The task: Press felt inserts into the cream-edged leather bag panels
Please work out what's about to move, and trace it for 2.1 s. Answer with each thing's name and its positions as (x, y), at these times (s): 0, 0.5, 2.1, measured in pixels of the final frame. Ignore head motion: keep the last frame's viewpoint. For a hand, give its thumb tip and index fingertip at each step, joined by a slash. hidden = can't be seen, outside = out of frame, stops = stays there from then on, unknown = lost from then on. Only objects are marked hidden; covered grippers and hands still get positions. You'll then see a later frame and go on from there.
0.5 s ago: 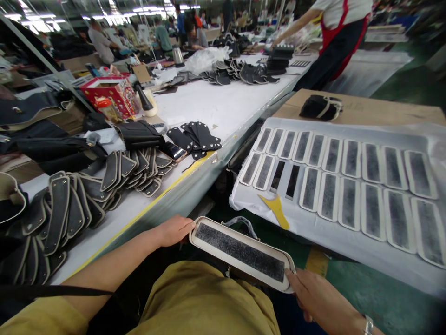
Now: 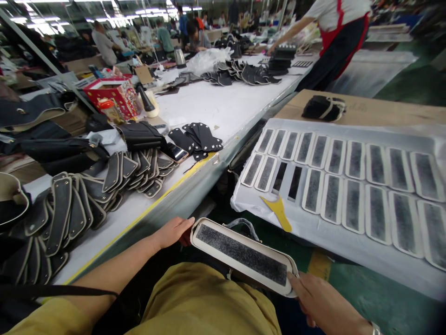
left hand: (196, 218)/(195, 238) (194, 230)/(186, 239) (195, 220)/(193, 234)
right hand: (314, 299)/(286, 281) (306, 298)/(291, 295) (310, 297)/(287, 287)

